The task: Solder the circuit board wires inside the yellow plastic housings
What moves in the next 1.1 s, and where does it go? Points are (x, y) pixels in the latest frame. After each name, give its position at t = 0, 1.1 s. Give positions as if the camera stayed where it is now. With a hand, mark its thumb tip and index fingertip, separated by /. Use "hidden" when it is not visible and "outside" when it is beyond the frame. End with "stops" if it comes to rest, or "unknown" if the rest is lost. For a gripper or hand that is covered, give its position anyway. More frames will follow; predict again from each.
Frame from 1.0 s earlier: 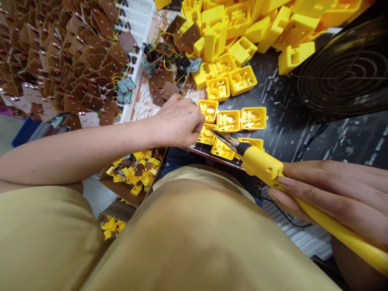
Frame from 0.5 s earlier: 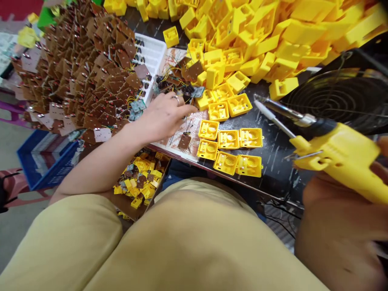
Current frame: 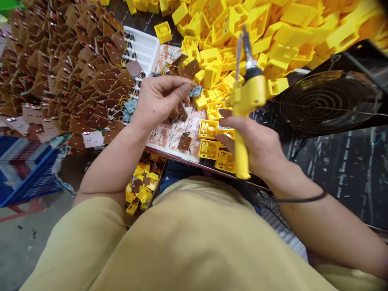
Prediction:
yellow soldering gun: (247, 97) (263, 151)
bunch of wired circuit boards: (181, 91) (175, 85)
left hand: (192, 85)/(194, 91) (199, 126)/(199, 126)
right hand: (218, 137)/(217, 126) (261, 166)/(272, 145)

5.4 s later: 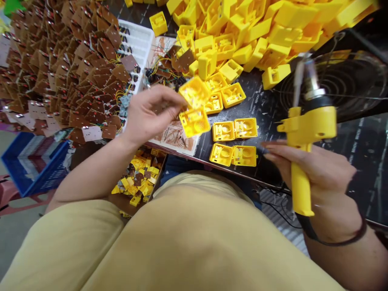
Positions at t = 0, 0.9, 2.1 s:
yellow soldering gun: (308, 127) (260, 108) (234, 117)
open yellow plastic housing: (222, 142) (222, 142) (212, 134)
open yellow plastic housing: (245, 142) (231, 134) hidden
bunch of wired circuit boards: (167, 74) (167, 74) (173, 80)
left hand: (180, 103)/(182, 104) (154, 150)/(152, 154) (193, 92)/(185, 97)
right hand: (260, 156)/(263, 146) (213, 155)/(228, 129) (209, 149)/(211, 138)

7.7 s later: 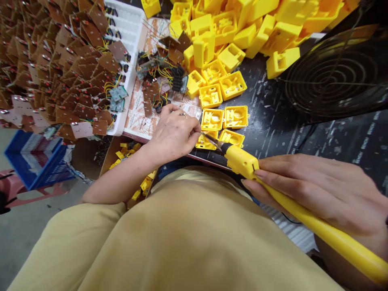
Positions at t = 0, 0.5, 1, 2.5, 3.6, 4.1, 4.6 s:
yellow soldering gun: (242, 162) hidden hidden (297, 97) hidden (252, 161) (250, 158)
open yellow plastic housing: (209, 130) (209, 130) (211, 130) (206, 133) (206, 133) (206, 140) (207, 139)
bunch of wired circuit boards: (161, 76) (161, 76) (161, 76) (157, 63) stops
left hand: (196, 131)/(196, 135) (196, 132)/(195, 136) (214, 142)/(218, 130) (163, 101)/(160, 99) (195, 125)/(197, 127) (192, 131)/(195, 134) (195, 132)/(194, 134)

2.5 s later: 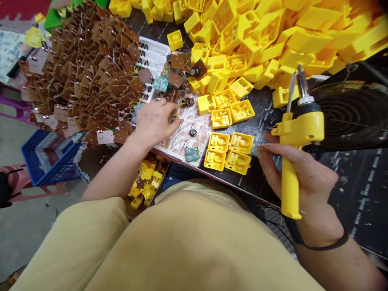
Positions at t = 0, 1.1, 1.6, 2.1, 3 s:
yellow soldering gun: (300, 129) hidden (259, 182) (258, 179) (288, 168)
left hand: (178, 119)/(176, 116) (207, 142)/(208, 144) (203, 147)/(205, 150) stops

